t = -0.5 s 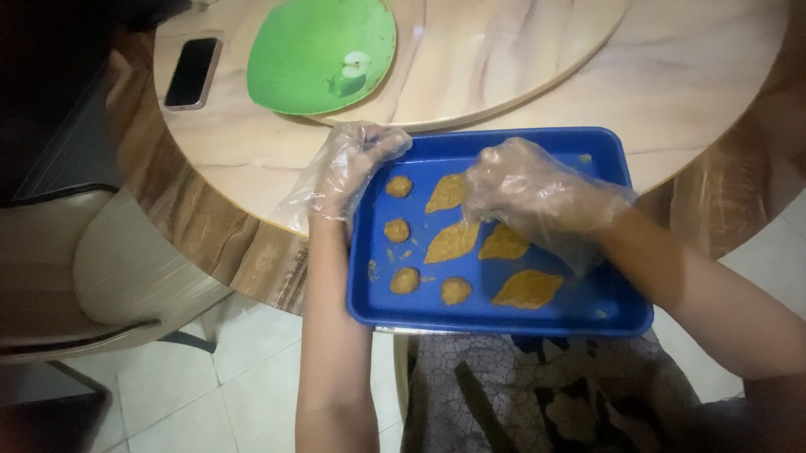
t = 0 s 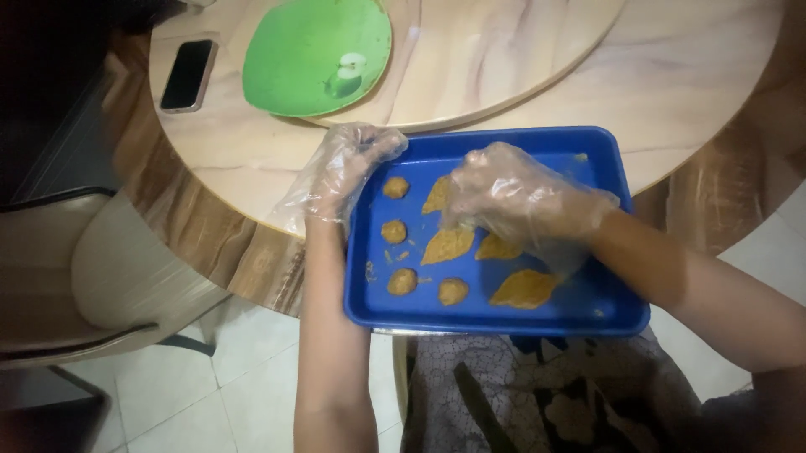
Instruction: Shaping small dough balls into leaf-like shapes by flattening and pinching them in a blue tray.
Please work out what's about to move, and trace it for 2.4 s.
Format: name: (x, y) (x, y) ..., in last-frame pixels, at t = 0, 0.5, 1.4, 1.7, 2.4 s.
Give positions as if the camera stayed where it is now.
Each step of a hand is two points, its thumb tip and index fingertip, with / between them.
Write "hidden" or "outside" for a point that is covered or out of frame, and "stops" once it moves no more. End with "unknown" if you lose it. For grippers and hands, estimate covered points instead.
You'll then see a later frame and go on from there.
right hand: (463, 203)/(475, 219) (436, 219)/(441, 231) (425, 251)/(446, 250) (423, 249)/(441, 248) (445, 215)/(467, 225)

